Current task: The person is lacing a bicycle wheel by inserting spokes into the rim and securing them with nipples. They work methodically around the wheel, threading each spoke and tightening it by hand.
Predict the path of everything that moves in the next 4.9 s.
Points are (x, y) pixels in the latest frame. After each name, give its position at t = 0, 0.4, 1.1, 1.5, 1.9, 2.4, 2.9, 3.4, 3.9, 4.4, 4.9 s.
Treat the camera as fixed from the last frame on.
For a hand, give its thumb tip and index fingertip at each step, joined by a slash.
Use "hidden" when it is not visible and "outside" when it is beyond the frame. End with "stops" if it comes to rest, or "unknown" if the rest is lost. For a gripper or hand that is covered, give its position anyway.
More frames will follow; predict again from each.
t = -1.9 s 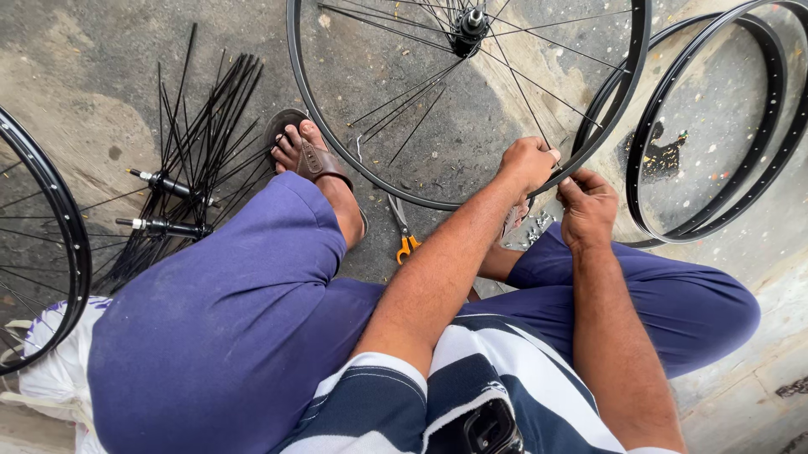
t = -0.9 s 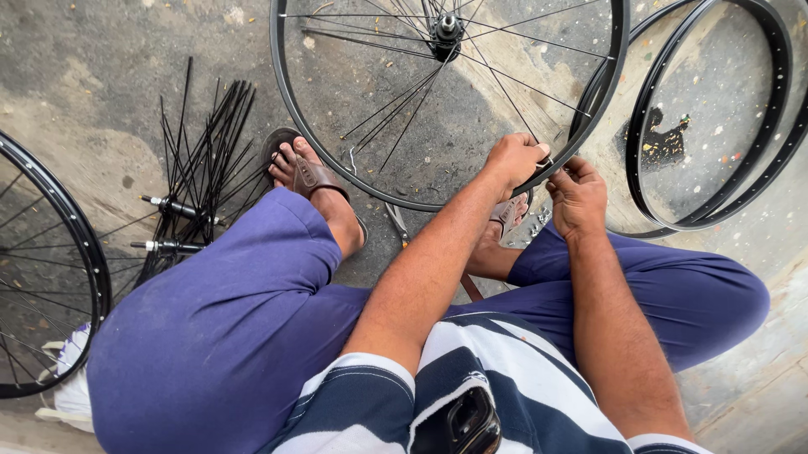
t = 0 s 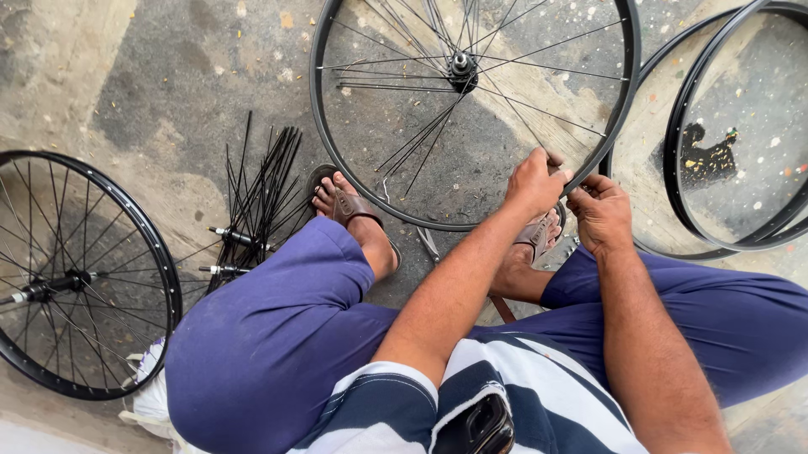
partly laced black bicycle wheel: (466, 72) (468, 69) (455, 84) (458, 83) (454, 80) (449, 76) (454, 76) (451, 81) (448, 83) (460, 85) (470, 88)
left hand: (571, 171)/(554, 161) (557, 169)/(549, 155) (559, 174)/(560, 167) (574, 171)/(571, 165) (574, 168)/(565, 162) (563, 169)/(561, 159) outside (317, 12)/outside (302, 1)/outside (559, 150)/(568, 144) (550, 172)/(550, 164)
right hand: (571, 189)/(577, 177) (566, 189)/(571, 179) (575, 181)/(575, 174) (580, 174)/(579, 166) (574, 174)/(570, 170) (570, 172)/(568, 163) (568, 171)/(568, 164) (563, 178)/(563, 170) (559, 178)/(552, 170) (554, 172)/(552, 166) (549, 170)/(547, 166)

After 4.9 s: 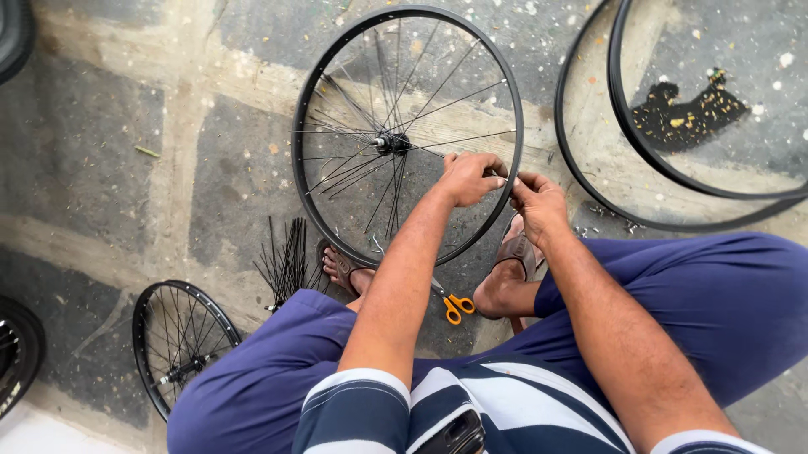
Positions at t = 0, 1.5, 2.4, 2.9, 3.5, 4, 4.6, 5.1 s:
left hand: (503, 184)/(503, 176) (495, 172)/(494, 166) (507, 171)/(505, 165) (507, 161)/(504, 159) (304, 68)/(296, 65) (282, 105)/(286, 91) (296, 77)/(295, 60) (307, 62)/(314, 48)
right hand: (513, 180)/(514, 176) (511, 165)/(508, 162) (522, 155)/(517, 165) (521, 148)/(516, 161) (510, 174)/(521, 176) stops

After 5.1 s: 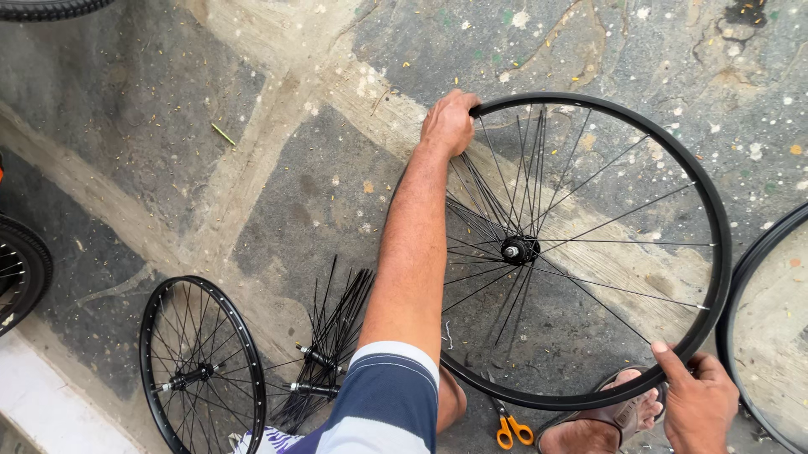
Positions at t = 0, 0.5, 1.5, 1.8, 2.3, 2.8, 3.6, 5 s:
partly laced black bicycle wheel: (530, 250) (529, 252) (525, 241) (522, 275) (536, 312) (513, 289) (521, 293) (526, 276)
left hand: (464, 121)/(478, 107) (516, 102)/(532, 94) (603, 159)/(610, 143) (519, 275)/(514, 260) (515, 405)/(508, 376) (567, 428)/(551, 396) (566, 424)/(552, 395) (489, 275)/(492, 270)
right hand: (661, 346)/(667, 353) (657, 348)/(664, 349) (685, 346)/(688, 347) (656, 350)/(658, 353) (650, 368)/(638, 386) (628, 363)/(633, 345) (591, 400)/(604, 388) (577, 410)/(575, 412)

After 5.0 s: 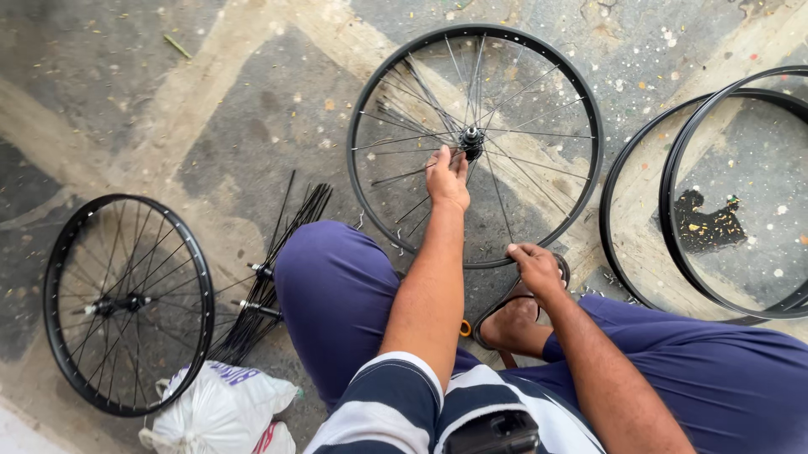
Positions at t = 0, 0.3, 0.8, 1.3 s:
partly laced black bicycle wheel: (473, 143) (474, 145) (467, 153) (460, 159)
left hand: (443, 149)/(445, 149) (441, 145)/(442, 144) (428, 157)/(425, 156) (446, 205)/(433, 198)

